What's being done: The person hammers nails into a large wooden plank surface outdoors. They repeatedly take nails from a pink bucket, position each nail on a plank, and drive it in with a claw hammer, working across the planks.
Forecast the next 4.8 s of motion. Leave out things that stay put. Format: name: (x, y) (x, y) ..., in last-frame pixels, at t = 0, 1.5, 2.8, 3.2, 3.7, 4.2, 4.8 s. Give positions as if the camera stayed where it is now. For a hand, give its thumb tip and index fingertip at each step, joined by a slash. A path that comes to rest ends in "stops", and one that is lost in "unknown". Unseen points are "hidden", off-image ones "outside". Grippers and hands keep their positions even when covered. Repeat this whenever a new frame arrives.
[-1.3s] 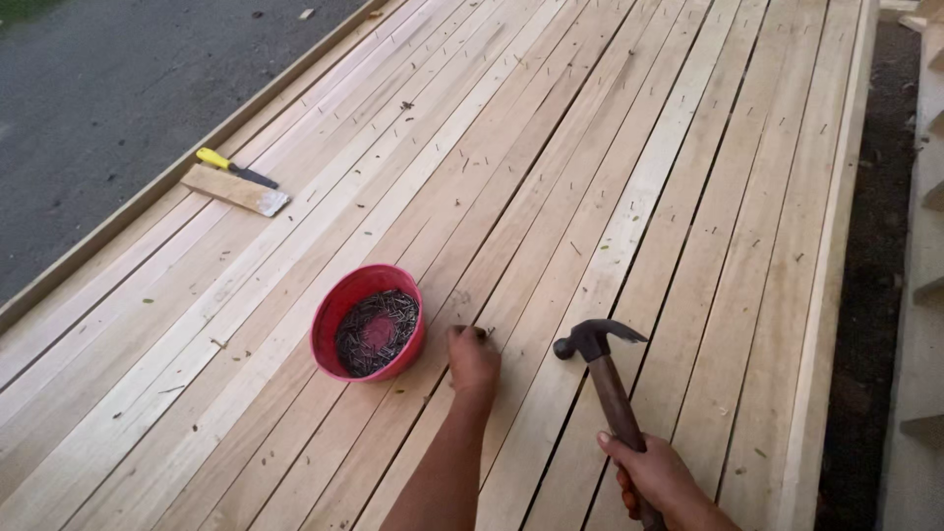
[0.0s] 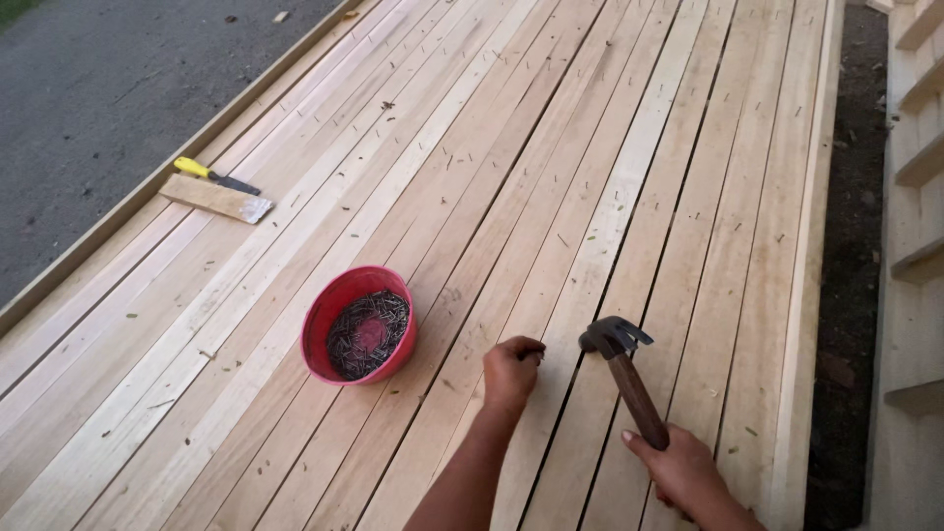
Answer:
claw hammer with wooden handle: (630, 381) (629, 399) (603, 401) (615, 389) (620, 391) (599, 396) (614, 392)
left hand: (535, 350)/(543, 341) (549, 361)/(553, 350) (551, 367)/(544, 334) (540, 393)/(544, 379) (542, 414)/(552, 402) stops
right hand: (620, 433)/(646, 460) (629, 456)/(652, 476) (610, 457)/(633, 476) (616, 448)/(638, 463) (610, 439)/(631, 446) (598, 449)/(616, 461) (609, 442)/(623, 454)

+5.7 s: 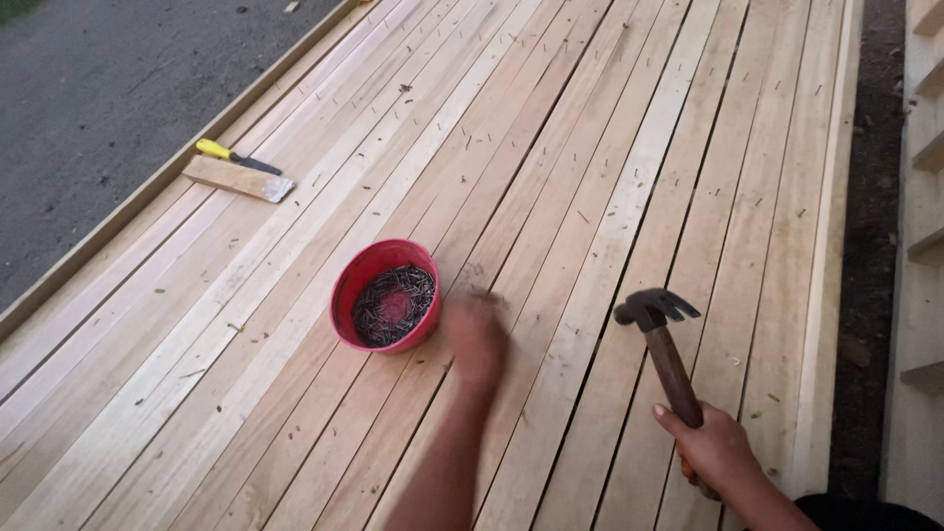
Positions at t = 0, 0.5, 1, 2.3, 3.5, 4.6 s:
small metal nail: hidden hidden hidden (525, 314) (611, 351) (609, 350)
left hand: (490, 311)/(497, 298) (424, 291)/(412, 292) (410, 281)/(406, 275) (519, 293)/(523, 284) (616, 349)/(617, 345) (616, 345)/(616, 347)
right hand: (653, 412)/(669, 433) (650, 413)/(671, 436) (650, 416)/(671, 438) (666, 422)/(686, 447) (659, 428)/(682, 451) (670, 448)/(685, 446)

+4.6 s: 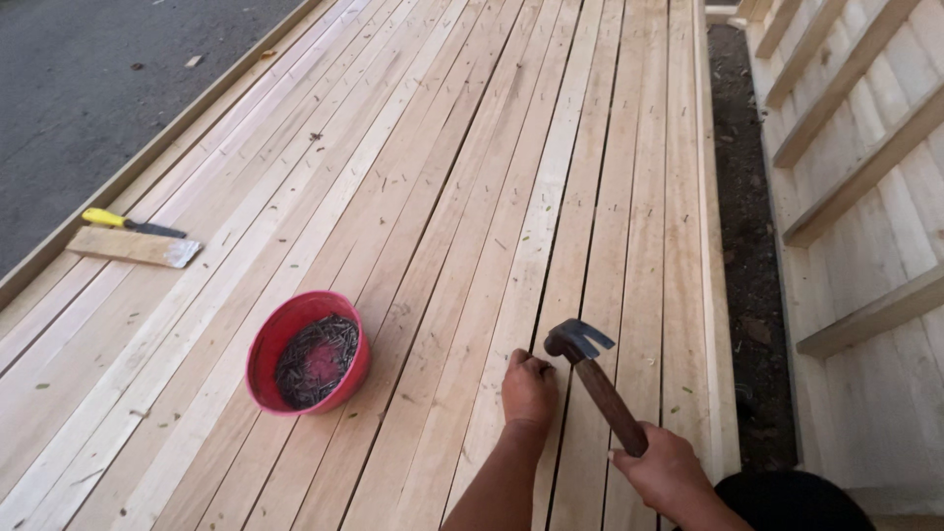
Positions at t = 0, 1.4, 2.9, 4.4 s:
left hand: (550, 363)/(550, 365) (548, 452)/(546, 414) (554, 440)/(550, 403) (546, 421)/(546, 401)
right hand: (612, 455)/(627, 450) (609, 438)/(621, 440) (612, 450)/(619, 433) (616, 448)/(635, 454)

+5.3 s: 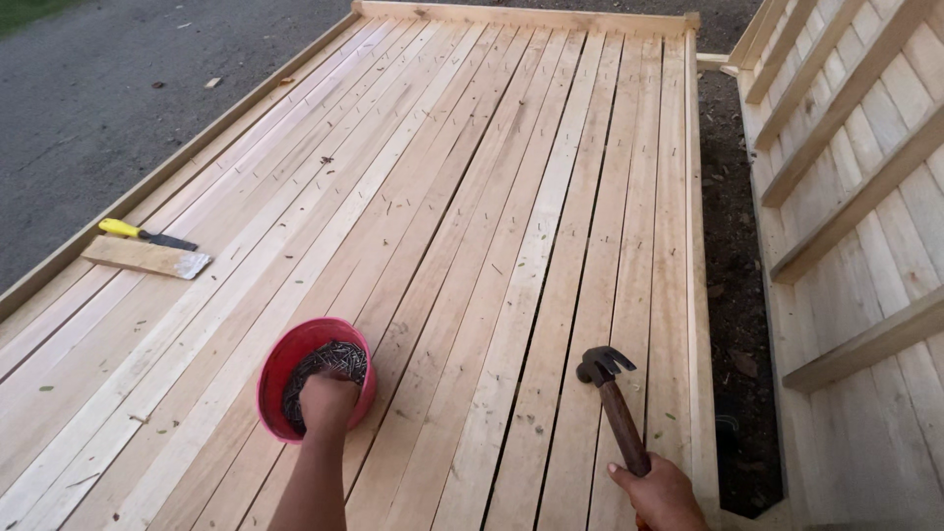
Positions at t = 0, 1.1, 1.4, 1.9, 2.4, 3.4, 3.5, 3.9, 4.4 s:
left hand: (350, 378)/(350, 370) (336, 362)/(337, 351) (336, 377)/(343, 366) (350, 382)/(350, 372) (339, 362)/(330, 353) (554, 396)/(560, 394) (563, 399)/(568, 396) (567, 400)/(570, 395) (574, 404)/(574, 401)
right hand: (609, 464)/(627, 478) (610, 466)/(628, 484) (610, 466)/(628, 484) (609, 461)/(630, 465) (617, 465)/(634, 466) (629, 476)/(644, 478) (625, 473)/(637, 479) (624, 477)/(639, 481) (615, 485)/(631, 491)

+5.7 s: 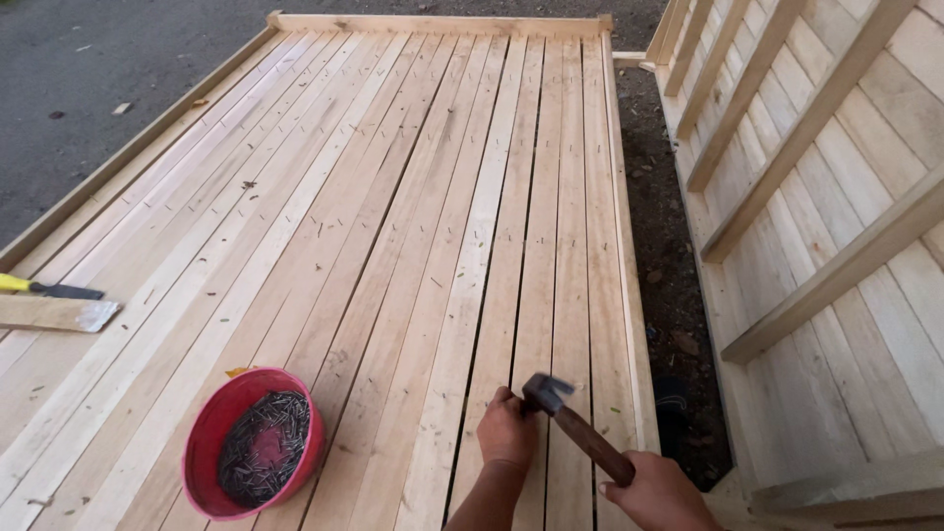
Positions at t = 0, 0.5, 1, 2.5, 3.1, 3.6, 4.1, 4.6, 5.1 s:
pink bucket of nails: (254, 442) (254, 442) (254, 442) (254, 442) (254, 442) (259, 438) (308, 453) stops
left hand: (532, 407)/(528, 410) (530, 412)/(527, 405) (525, 440)/(528, 435) (523, 443)/(529, 437) (510, 424)/(516, 419) (302, 410)/(299, 410) (355, 438)/(353, 428) (348, 424)/(336, 415) (377, 439)/(369, 417)

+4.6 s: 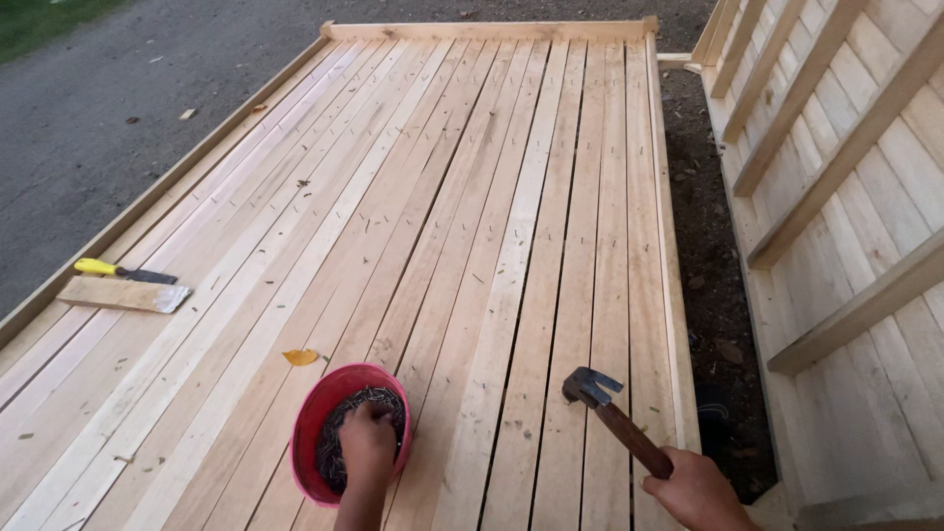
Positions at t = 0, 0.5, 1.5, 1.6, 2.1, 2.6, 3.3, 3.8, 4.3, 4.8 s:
claw hammer with wooden handle: (618, 423) (619, 420) (625, 417) (626, 416) (639, 410) (665, 406) (667, 423) (665, 429) stops
pink bucket of nails: (351, 435) (353, 434) (441, 444) stops
small metal nail: hidden hidden hidden hidden hidden (459, 388) (593, 410) stops
left hand: (390, 410)/(378, 401) (417, 425)/(409, 405) (476, 459)/(480, 447) (469, 440)/(470, 428) (441, 445)/(441, 418) (467, 392)/(466, 384) (596, 405)/(599, 400) (597, 410)/(600, 404) stops
right hand: (646, 483)/(656, 478) (646, 483)/(659, 478) (644, 475)/(657, 470) (644, 476)/(658, 472) (653, 467)/(666, 457) (684, 464)/(694, 456) (707, 486)/(711, 480) (701, 497)/(706, 486) (687, 488)/(702, 484) (687, 490)/(702, 491)

